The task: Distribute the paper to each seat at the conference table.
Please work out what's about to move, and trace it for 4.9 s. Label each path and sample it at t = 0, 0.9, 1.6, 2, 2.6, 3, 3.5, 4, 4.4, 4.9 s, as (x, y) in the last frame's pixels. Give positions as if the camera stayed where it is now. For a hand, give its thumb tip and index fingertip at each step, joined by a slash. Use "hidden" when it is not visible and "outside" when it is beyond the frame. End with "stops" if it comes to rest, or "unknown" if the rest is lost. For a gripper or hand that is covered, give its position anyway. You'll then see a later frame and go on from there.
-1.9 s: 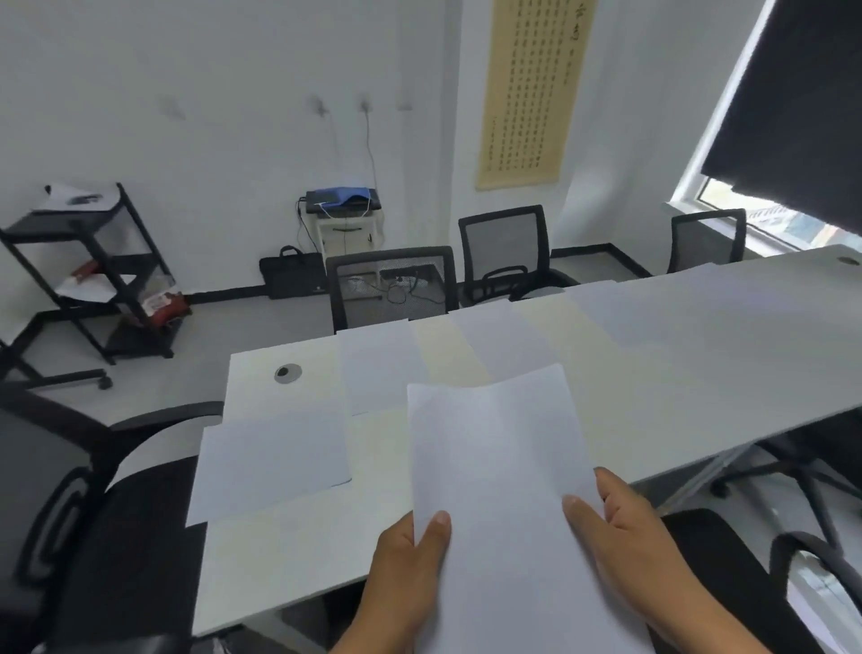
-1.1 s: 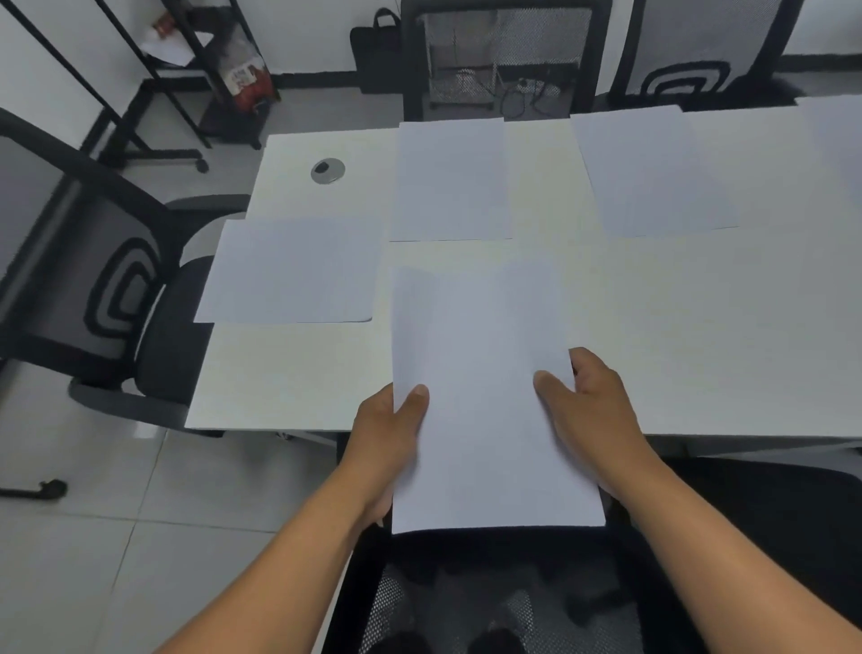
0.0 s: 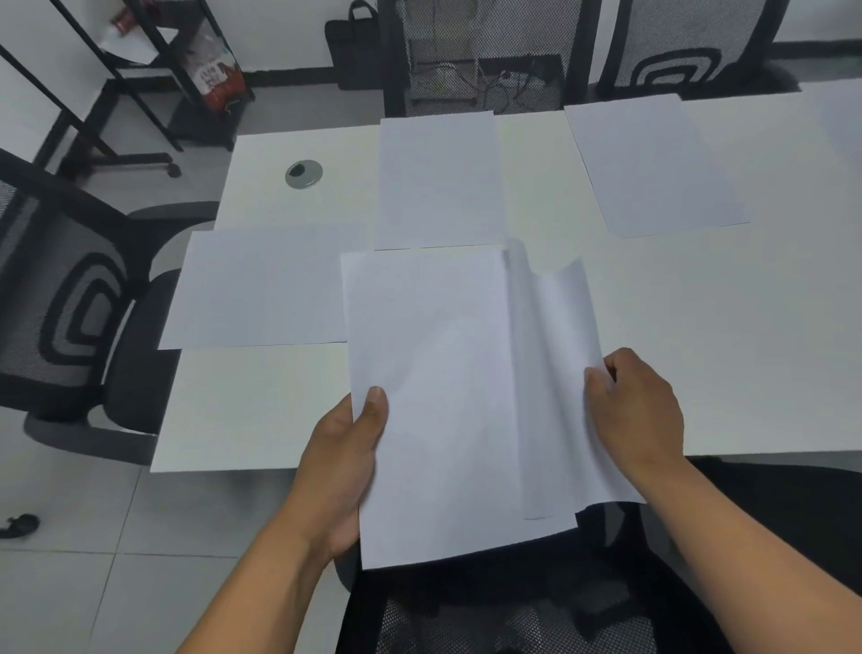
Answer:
stack of white paper: (438, 405) (510, 409) outside hidden hidden hidden hidden hidden outside outside
white paper sheet: (563, 391) (629, 412) (572, 389) (542, 377) stops
left hand: (377, 387)/(404, 383) (434, 388)/(463, 385) (738, 568)/(746, 551) unknown
right hand: (606, 374)/(609, 393) (650, 333)/(625, 357) outside unknown

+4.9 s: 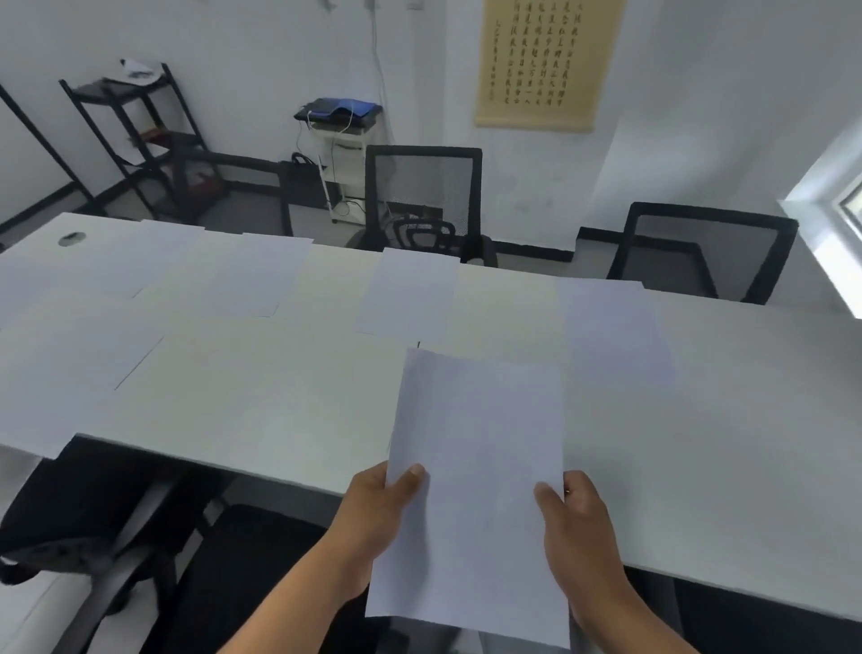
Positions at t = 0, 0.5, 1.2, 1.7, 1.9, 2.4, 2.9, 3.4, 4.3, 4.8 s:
stack of white paper: (475, 488) (462, 423) (421, 365) (423, 377) (413, 389) (421, 389) (456, 372) (566, 376) (766, 485) (775, 503)
white paper sheet: hidden hidden (510, 466) (498, 439) (494, 428) (509, 518) (413, 430) stops
left hand: (417, 463)/(430, 473) (411, 414)/(427, 428) (377, 377)/(398, 390) (367, 388)/(390, 398) (360, 396)/(382, 406) (365, 396)/(386, 407) (398, 376)/(418, 390) (500, 365)/(520, 379) (674, 465)/(667, 475) (695, 474)/(680, 489)
right hand: (541, 489)/(542, 505) (518, 441)/(525, 458) (547, 450)/(550, 460) (489, 432)/(492, 459) (482, 439)/(491, 455) (482, 437)/(508, 450) (537, 379)/(503, 420) (612, 392)/(622, 422) (814, 496)/outside (831, 511)/(861, 541)

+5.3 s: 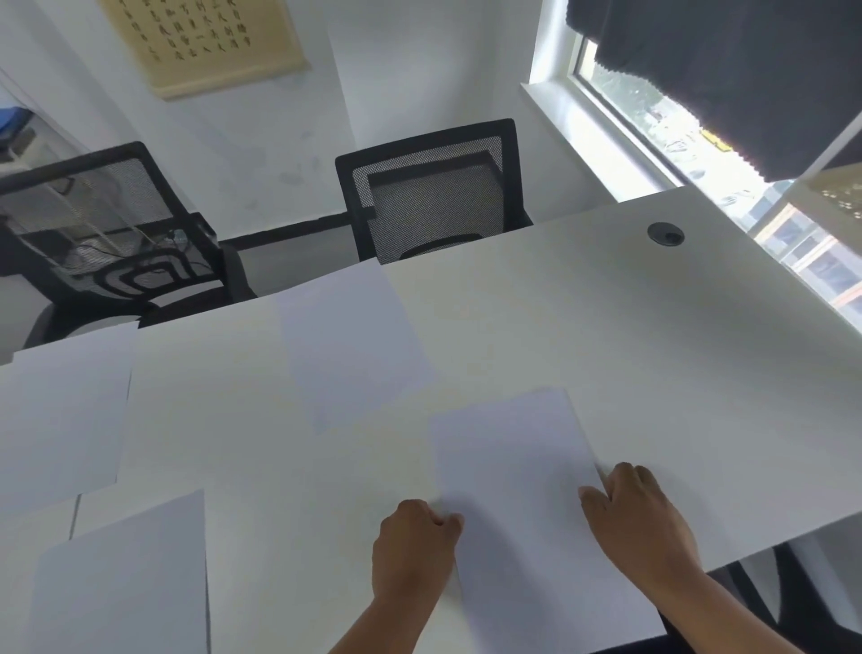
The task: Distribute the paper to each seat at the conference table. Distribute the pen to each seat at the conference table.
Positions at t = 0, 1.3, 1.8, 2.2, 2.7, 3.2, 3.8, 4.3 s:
stack of white paper: (532, 519) outside hidden hidden hidden hidden hidden hidden
right hand: (599, 490)/(614, 506) outside unknown

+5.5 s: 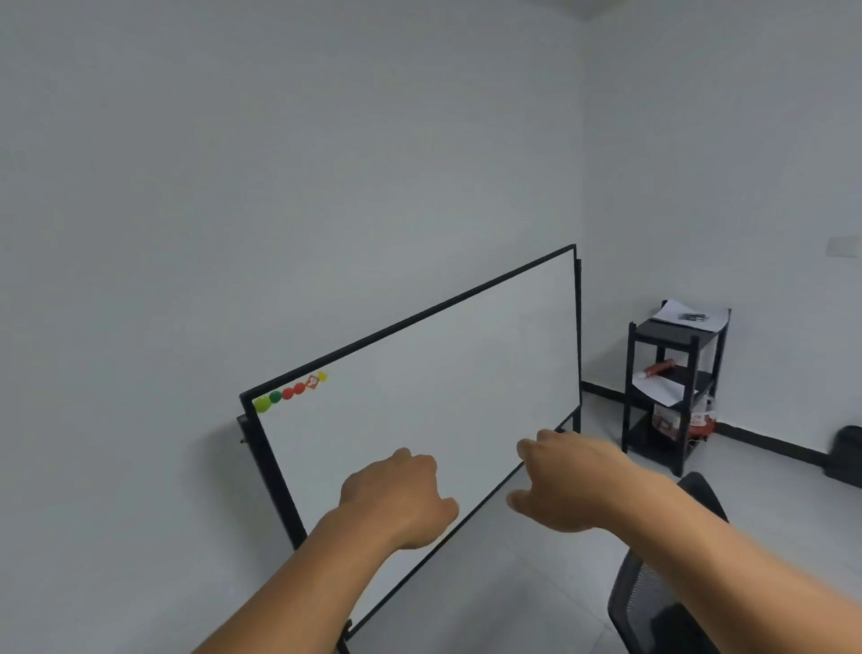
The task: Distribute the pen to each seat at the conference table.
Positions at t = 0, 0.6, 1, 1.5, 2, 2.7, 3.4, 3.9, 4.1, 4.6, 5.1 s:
left hand: (455, 493)/(433, 464) (483, 358)/(480, 352) (541, 327)/(540, 324) (611, 292)/(612, 288) (667, 269)/(668, 267) (739, 268)/(730, 269) (711, 279)/(698, 283) (698, 293)/(683, 300) (695, 298)/(684, 306) (679, 306)/(685, 307) (676, 307)/(683, 307)
right hand: (509, 490)/(530, 471) (504, 365)/(524, 357) (559, 334)/(578, 329) (624, 294)/(642, 293) (675, 268)/(692, 268) (755, 262)/(767, 263) (726, 273)/(728, 275) (707, 289)/(706, 293) (702, 295)/(701, 298) (693, 310)/(693, 311) (690, 316)/(690, 311)

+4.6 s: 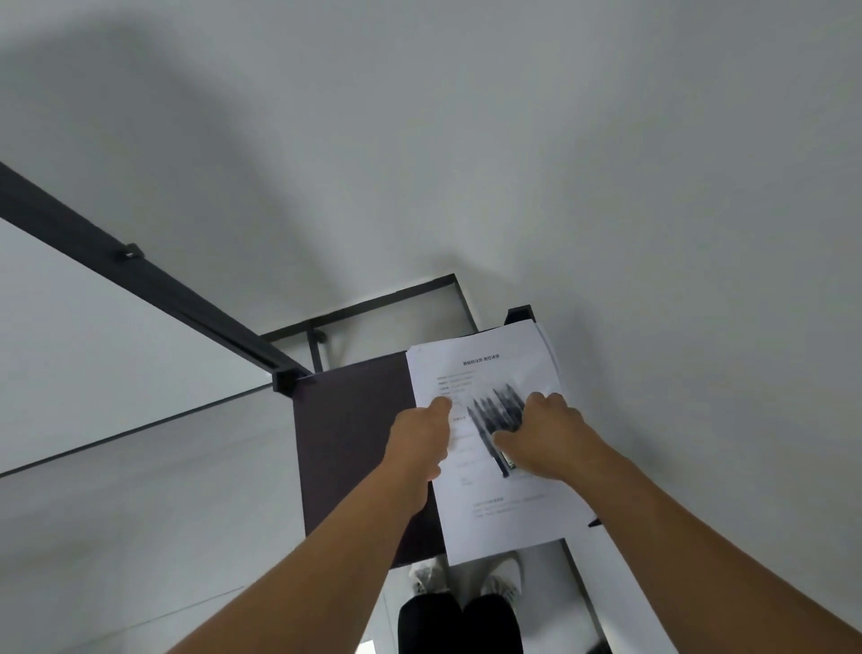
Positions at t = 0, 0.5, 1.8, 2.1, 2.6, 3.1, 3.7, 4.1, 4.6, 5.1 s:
bunch of black pens: (496, 423) (497, 416) (452, 319) (323, 212) hidden hidden hidden hidden hidden hidden
left hand: (443, 404)/(449, 424) (437, 399)/(451, 416) (354, 328)/(378, 347) (150, 265)/(213, 280) unknown
right hand: (494, 430)/(528, 408) (479, 434)/(524, 401) (430, 336)/(445, 324) (282, 243)/(297, 259) unknown

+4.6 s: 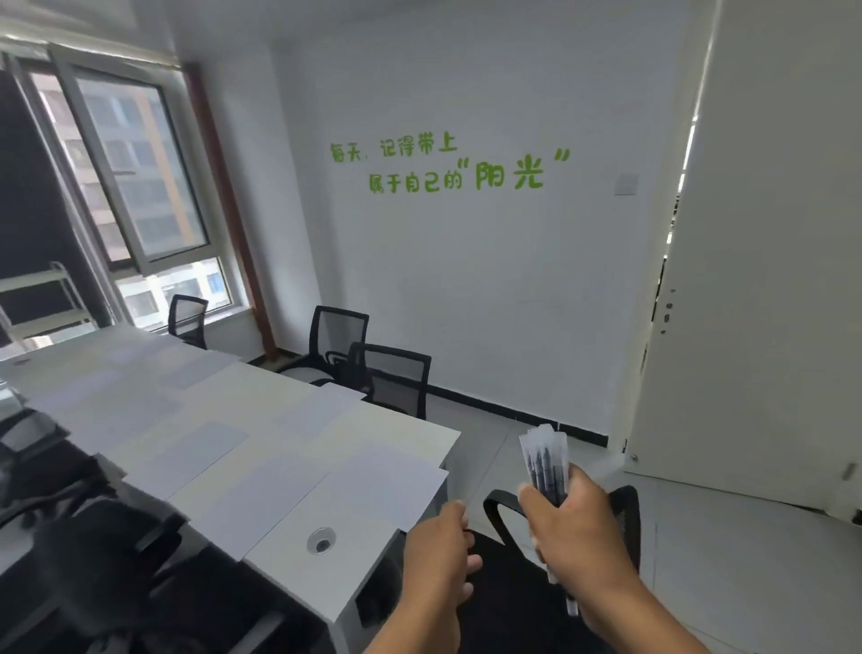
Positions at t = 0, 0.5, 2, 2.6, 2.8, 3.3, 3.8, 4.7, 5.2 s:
bunch of black pens: (548, 476) (470, 412) (405, 449) (422, 454) (422, 460) (424, 471) (414, 449) (303, 468) (146, 528)
black pen: hidden hidden hidden (380, 491) (384, 502) (389, 515) (387, 492) stops
left hand: (452, 508)/(469, 520) (419, 439)/(430, 446) (386, 447)/(396, 453) (364, 453)/(369, 456) (369, 468)/(371, 472) (372, 482)/(369, 483) (373, 460)/(371, 464) (255, 476)/(273, 479) (56, 543)/(72, 547)
right hand: (524, 490)/(533, 503) (455, 421)/(459, 426) (394, 456)/(392, 457) (411, 462)/(413, 466) (413, 469)/(416, 472) (416, 482)/(421, 487) (406, 457)/(409, 463) (292, 482)/(294, 498) (123, 550)/(118, 565)

